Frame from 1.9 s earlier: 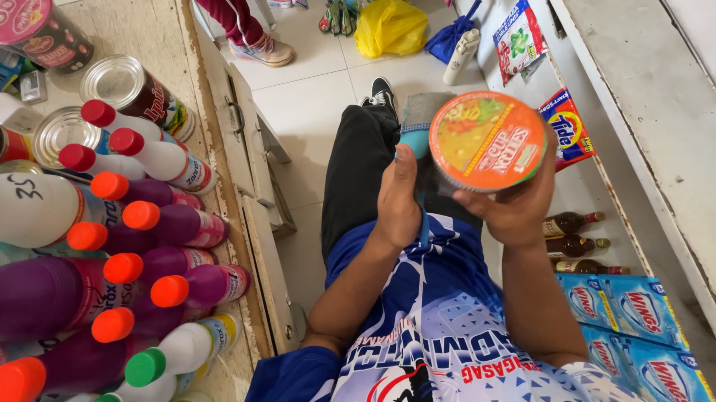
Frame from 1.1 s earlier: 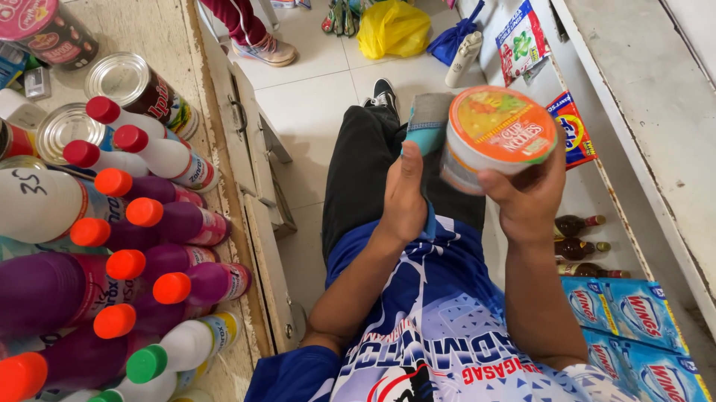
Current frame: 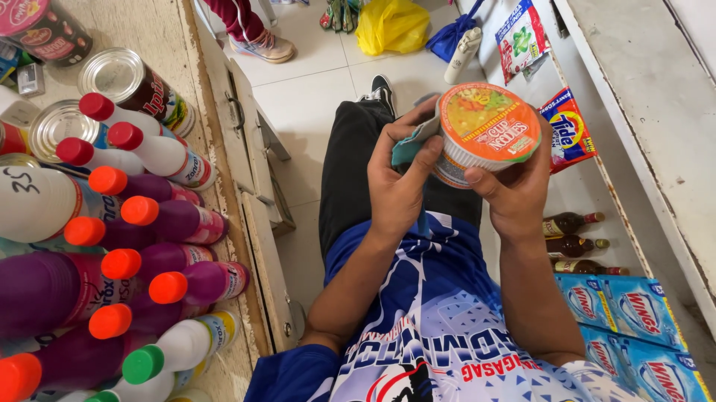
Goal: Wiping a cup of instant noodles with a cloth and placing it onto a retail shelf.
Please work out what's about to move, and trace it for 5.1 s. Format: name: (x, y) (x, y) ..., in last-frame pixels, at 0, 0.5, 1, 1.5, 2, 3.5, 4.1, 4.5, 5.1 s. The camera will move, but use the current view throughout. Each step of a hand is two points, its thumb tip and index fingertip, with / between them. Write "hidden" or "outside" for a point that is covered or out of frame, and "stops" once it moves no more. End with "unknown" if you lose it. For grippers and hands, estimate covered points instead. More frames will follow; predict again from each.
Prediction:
orange-lidded cup of instant noodles: (486, 134) (490, 132) (493, 128) (488, 135) (498, 126) (493, 131) (487, 138) (489, 127) (478, 131)
grey and teal cloth: (416, 138) (413, 131) (434, 137) (417, 131) (421, 133) (422, 135) (415, 134) (415, 129) (409, 126)
left hand: (443, 141)/(427, 141) (429, 144)/(417, 131) (455, 152)/(430, 126) (431, 144)/(454, 123) (437, 145)/(456, 144) (432, 157)/(438, 115) (432, 149)/(438, 120) (427, 148)/(437, 127) (422, 143)/(436, 144)
right hand: (469, 172)/(525, 105) (468, 174)/(529, 105) (459, 172)/(530, 102) (461, 183)/(531, 107) (466, 165)/(543, 100) (465, 168)/(539, 101) (456, 187)/(535, 109) (455, 166)/(533, 103) (462, 186)/(530, 104)

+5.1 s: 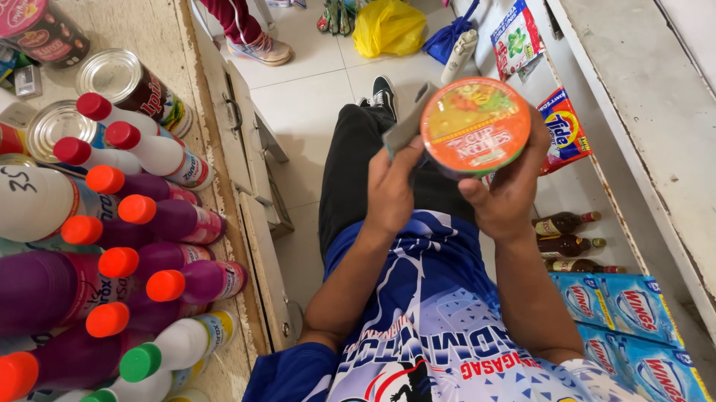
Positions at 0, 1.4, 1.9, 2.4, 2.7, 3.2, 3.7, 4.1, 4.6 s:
orange-lidded cup of instant noodles: (475, 130) (492, 120) (482, 125) (479, 118) (482, 118) (467, 123) (483, 122) (483, 120) (477, 123)
grey and teal cloth: (406, 125) (420, 132) (411, 130) (415, 125) (418, 128) (400, 122) (416, 128) stops
left hand: (419, 141)/(434, 143) (437, 149)/(446, 125) (427, 142)/(442, 117) (433, 142)/(435, 102) (435, 144)/(437, 101) (417, 137)/(434, 121) (436, 142)/(438, 103) (433, 143)/(433, 103) (432, 143)/(431, 103)
right hand: (459, 185)/(527, 102) (458, 153)/(549, 113) (474, 172)/(542, 129) (470, 162)/(537, 97) (461, 160)/(540, 95) (455, 178)/(507, 103) (449, 172)/(514, 101) (442, 169)/(511, 98) (436, 172)/(505, 102)

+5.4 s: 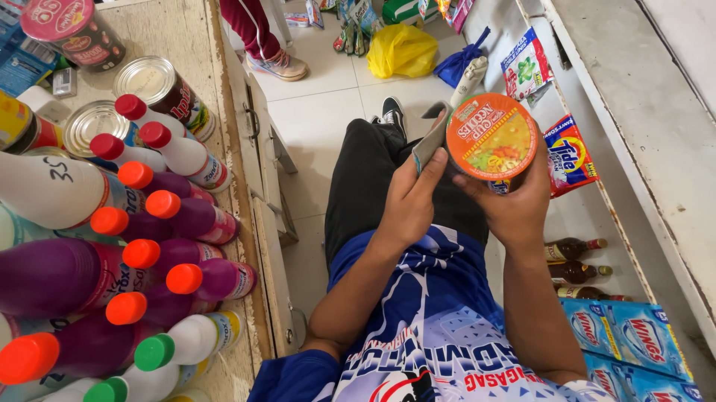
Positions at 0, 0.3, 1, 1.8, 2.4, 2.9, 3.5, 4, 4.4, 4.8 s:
orange-lidded cup of instant noodles: (491, 140) (495, 144) (490, 146) (492, 145) (487, 147) (481, 153) (480, 158) (482, 156) (493, 148) (489, 150)
left hand: (446, 156)/(450, 121) (454, 160)/(458, 123) (448, 155)/(458, 130) (447, 150)/(461, 130) (449, 141)/(465, 148) (445, 137)/(455, 155) (444, 140)/(458, 158) (445, 145)/(459, 157) (454, 143)/(470, 151) (453, 138)/(467, 151)
right hand: (443, 183)/(517, 119) (447, 181)/(529, 114) (444, 186)/(513, 121) (443, 185)/(510, 120) (444, 187)/(508, 122) (447, 195)/(499, 128) (451, 198)/(496, 130) (454, 191)/(498, 130) (454, 182)/(515, 121) (450, 187)/(516, 118)

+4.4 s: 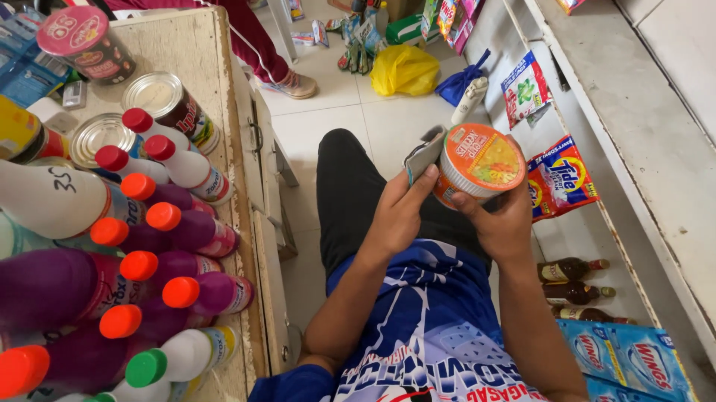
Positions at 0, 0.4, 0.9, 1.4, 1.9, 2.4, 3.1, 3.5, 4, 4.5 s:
orange-lidded cup of instant noodles: (479, 168) (475, 170) (468, 181) (472, 179) (470, 175) (470, 186) (478, 177) (470, 186) (472, 180) (461, 183)
left hand: (439, 163)/(455, 170) (438, 158)/(452, 171) (432, 167)/(447, 174) (433, 168)/(446, 152) (434, 167)/(450, 161) (434, 174)/(446, 158) (438, 170)/(457, 180) (434, 165)/(449, 181) (428, 163)/(445, 171) (424, 170)/(436, 145)
right hand: (441, 200)/(500, 142) (437, 205)/(501, 140) (442, 220)/(484, 147) (443, 219)/(484, 147) (433, 206)/(488, 146) (453, 225)/(482, 161) (449, 212)/(493, 146) (448, 226)/(484, 153) (442, 218)/(491, 146) (436, 220)/(477, 152)

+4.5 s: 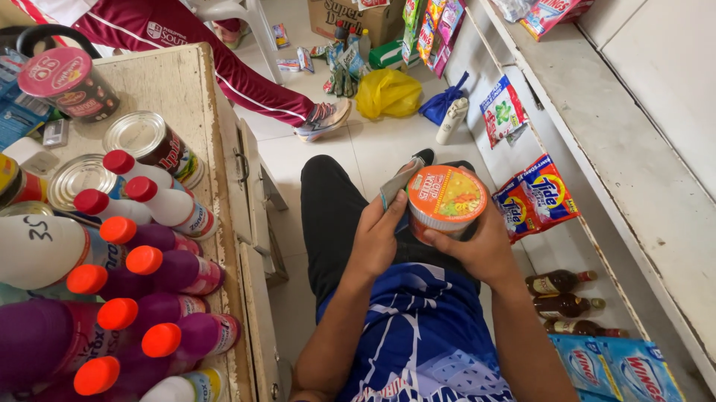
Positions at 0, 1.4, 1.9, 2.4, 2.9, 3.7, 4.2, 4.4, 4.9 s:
orange-lidded cup of instant noodles: (445, 203) (449, 197) (442, 204) (466, 185) (448, 187) (464, 186) (467, 187) (444, 195) (471, 190)
grey and teal cloth: (397, 183) (414, 185) (407, 188) (407, 177) (396, 175) (417, 188) (425, 185) (395, 175) (420, 188)
left hand: (407, 194)/(419, 168) (424, 198)/(438, 172) (408, 189)/(422, 164) (402, 178)/(424, 170) (399, 182)/(415, 163) (427, 204)/(426, 157) (437, 203)/(431, 155) (396, 189)/(418, 166) (431, 206)/(432, 159)
right hand: (422, 240)/(460, 172) (417, 224)/(458, 166) (412, 239)/(451, 173) (434, 214)/(487, 155) (413, 222)/(472, 172) (442, 228)/(497, 173) (434, 218)/(496, 172) (425, 237)/(461, 176) (446, 224)/(502, 170)

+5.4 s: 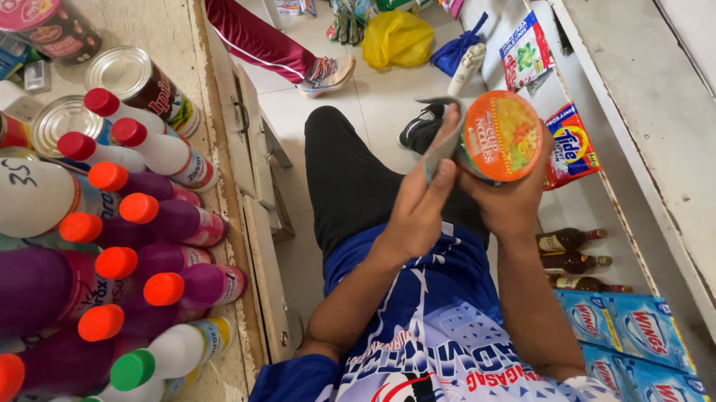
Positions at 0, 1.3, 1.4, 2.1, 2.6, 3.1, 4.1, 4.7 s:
orange-lidded cup of instant noodles: (500, 138) (502, 136) (482, 134) (479, 140) (494, 136) (472, 162) (480, 145) (499, 140)
grey and teal cloth: (444, 143) (441, 143) (418, 141) (419, 136) (440, 143) (421, 135) (425, 134) (440, 145)
left hand: (452, 164)/(460, 115) (452, 161)/(459, 114) (429, 142)/(465, 139) (426, 143)/(459, 123) (452, 161)/(455, 109) (432, 139)/(464, 139) (431, 146)/(437, 102) (453, 157)/(453, 105)
right hand: (455, 173)/(528, 115) (457, 174)/(540, 117) (459, 185)/(523, 114) (466, 190)/(503, 119) (465, 173)/(529, 122) (451, 204)/(489, 118) (471, 194)/(523, 121) (447, 183)/(526, 119)

